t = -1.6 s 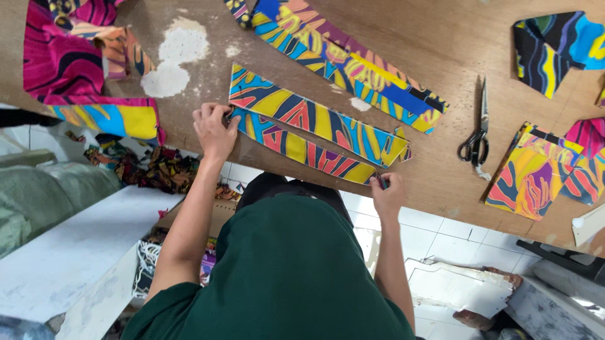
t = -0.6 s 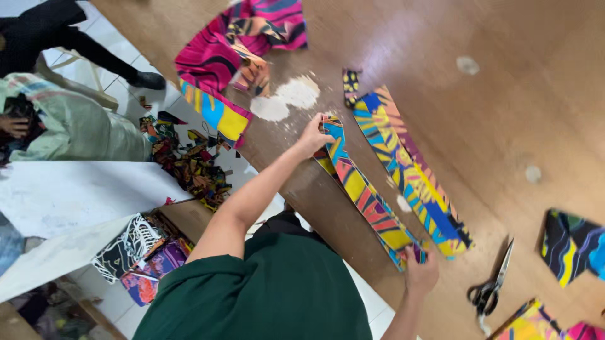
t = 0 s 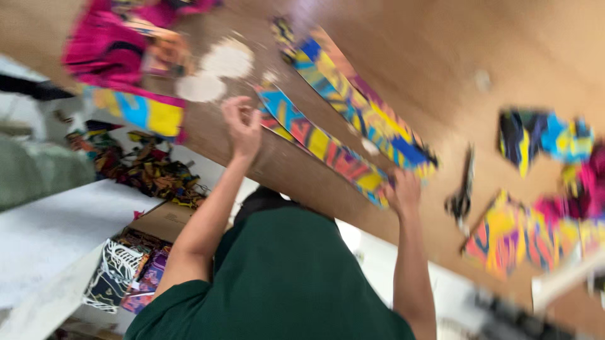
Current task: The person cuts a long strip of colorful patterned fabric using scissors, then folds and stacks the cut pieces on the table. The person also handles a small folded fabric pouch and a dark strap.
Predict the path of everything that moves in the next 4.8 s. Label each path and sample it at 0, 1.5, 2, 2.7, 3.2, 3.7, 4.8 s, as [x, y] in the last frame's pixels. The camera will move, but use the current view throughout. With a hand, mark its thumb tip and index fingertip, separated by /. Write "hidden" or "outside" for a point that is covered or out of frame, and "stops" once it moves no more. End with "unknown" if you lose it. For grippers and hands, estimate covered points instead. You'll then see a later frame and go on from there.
blue, yellow and coral patterned fabric band: [321, 144] [317, 130] [189, 104] hidden hidden hidden hidden
blue, yellow and coral patterned fabric band: [314, 154] [309, 128] [194, 101] hidden hidden hidden hidden
magenta swirl fabric strip with yellow and blue reverse: [104, 57] [104, 57] [104, 57] [104, 57] [160, 122] [172, 105] [171, 77]
peach and black patterned fabric scrap: [163, 45] [163, 45] [163, 45] [163, 45] [163, 45] [222, 80] hidden
left hand: [256, 112]/[247, 100] [316, 152]/[328, 160] [170, 93]/[182, 84] outside [121, 70]/[112, 64] [120, 84]/[118, 87] [166, 155]/[166, 114]
right hand: [383, 185]/[390, 173] [328, 162]/[331, 165] [289, 173]/[290, 178] [254, 149]/[255, 152] [212, 38]/[223, 32] [183, 107]/[186, 77] [317, 249]/[314, 253]

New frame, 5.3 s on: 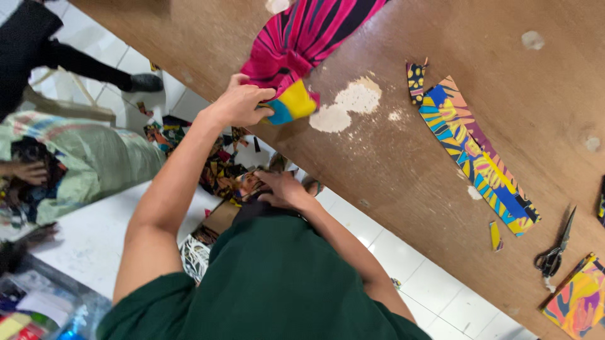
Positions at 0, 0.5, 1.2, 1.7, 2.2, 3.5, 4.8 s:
magenta swirl fabric strip with yellow and blue reverse: [284, 57] [286, 35] [361, 102] [510, 212] [559, 310] [326, 143] [422, 172]
black, blue and yellow fabric strip: outside outside outside outside outside hidden [533, 187]
left hand: [268, 115]/[267, 102] [235, 60]/[244, 21] outside [405, 180]/[404, 165] [370, 194]/[385, 194] [214, 102]/[211, 76] [505, 212]/[507, 225]
right hand: [261, 192]/[260, 173] [285, 102]/[313, 46] [481, 228]/[480, 222] outside outside [441, 259]/[444, 251] [477, 241]/[479, 238]

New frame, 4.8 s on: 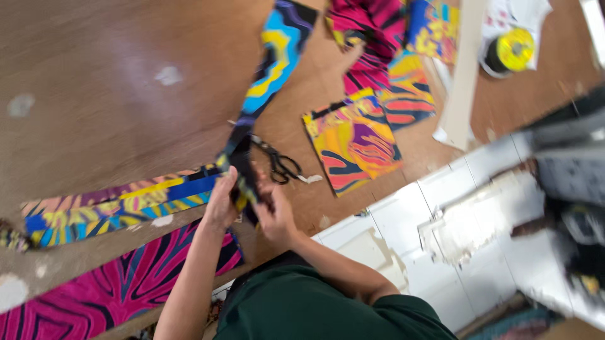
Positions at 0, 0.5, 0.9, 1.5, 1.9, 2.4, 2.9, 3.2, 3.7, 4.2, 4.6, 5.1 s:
black, blue and yellow fabric strip: [265, 85] [233, 195] [209, 237] [143, 306] [164, 334] [184, 291] [153, 296] [124, 274] [134, 267] [125, 271] [124, 287] [99, 290]
left hand: [231, 168]/[250, 168] [200, 281]/[209, 273] [166, 323]/[171, 296] [119, 339]/[85, 298] outside [137, 307]/[131, 299] [47, 337]/[46, 325] [31, 302]/[22, 293] [27, 285]/[6, 279] [29, 293]/[8, 292] [34, 314]/[15, 314] [169, 268]/[152, 251]
right hand: [254, 201]/[257, 193] [282, 103]/[264, 106] [235, 120]/[238, 118] [176, 271]/[173, 278] [209, 267]/[217, 269] unknown

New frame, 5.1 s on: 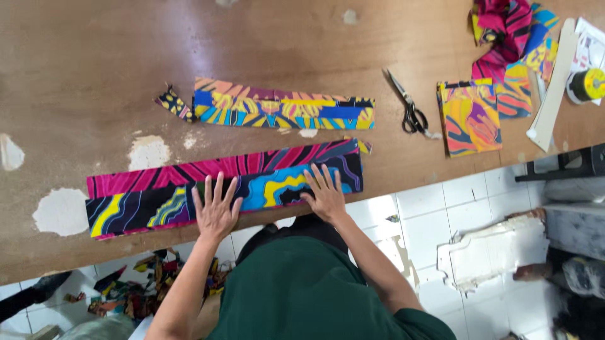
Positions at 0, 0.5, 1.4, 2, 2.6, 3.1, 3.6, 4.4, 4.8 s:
magenta fabric strip with black and grey stripes: [501, 33] [501, 33] [495, 9] [492, 47] [332, 85] [295, 123] [299, 120] [347, 109] [269, 119]
left hand: [239, 201]/[231, 179] [210, 195]/[200, 176] [420, 78]/[426, 45] [391, 81]/[380, 82] [209, 149]/[199, 134] [170, 176]/[154, 152] [159, 193]/[137, 155] [202, 153]/[208, 145] [139, 130]/[136, 132]
right hand: [304, 195]/[310, 171] [411, 121]/[427, 110] [426, 85]/[415, 58] [577, 20]/outside [428, 63]/[457, 40] [398, 89]/[404, 82] [435, 77]/[434, 76] [521, 75]/[525, 86] [405, 108]/[407, 113]

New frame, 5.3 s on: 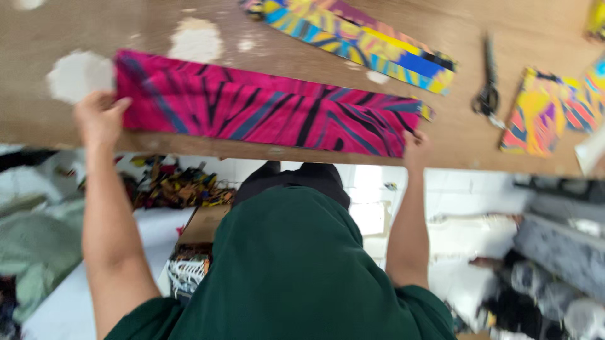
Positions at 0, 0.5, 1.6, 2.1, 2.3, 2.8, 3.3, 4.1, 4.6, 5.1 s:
magenta fabric strip with black and grey stripes: [265, 113] [264, 123] [258, 61] stops
purple and peach fabric strip with yellow dots: [579, 4] [579, 4] [579, 4] [590, 2] outside outside [365, 47] [244, 96] [265, 94] [267, 94]
black, blue and yellow fabric strip: outside outside outside [551, 40] [519, 19] stops
left hand: [128, 102]/[115, 97] [108, 124]/[94, 114] [332, 148]/[333, 141] [451, 81]/[473, 44] [549, 69]/[561, 37] [386, 16]/outside [121, 44]/[106, 30] [102, 88]/[95, 84] [125, 82]/[120, 83] [135, 79]/[131, 78]
right hand: [406, 129]/[411, 131] [408, 128]/[409, 131] [526, 28]/[556, 9] [477, 70]/[488, 52] [562, 61]/[584, 39] outside [547, 94]/[573, 95] [388, 116]/[390, 120] [404, 119]/[407, 122] [410, 119]/[416, 126]

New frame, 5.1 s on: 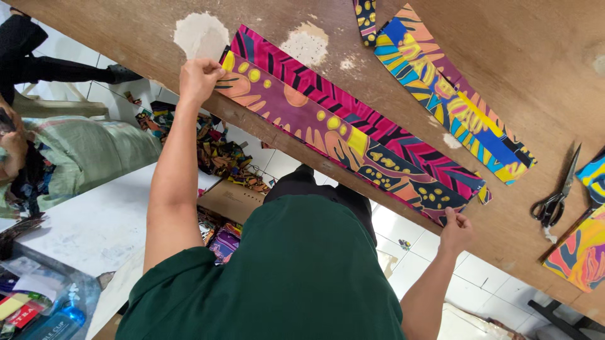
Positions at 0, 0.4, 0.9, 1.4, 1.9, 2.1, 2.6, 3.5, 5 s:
purple and peach fabric strip with yellow dots: [336, 135] [332, 131] [319, 140] stops
black, blue and yellow fabric strip: [595, 167] [595, 167] [595, 167] [596, 149] [525, 175] [516, 219] [490, 243] [353, 137] [321, 131]
left hand: [222, 71]/[219, 68] [208, 70]/[206, 55] [295, 133]/[296, 127] [379, 186]/[383, 180] [446, 164]/[446, 164] [438, 172]/[436, 154] [420, 209]/[425, 190] [243, 66]/[237, 57] [201, 74]/[197, 71]
right hand: [449, 206]/[452, 213] [453, 204]/[455, 210] [489, 171]/[496, 172] [594, 125]/[594, 134] [487, 195]/[495, 174] [509, 211]/[517, 184] [491, 251]/[503, 209] [465, 211]/[466, 210] [443, 191]/[443, 196]

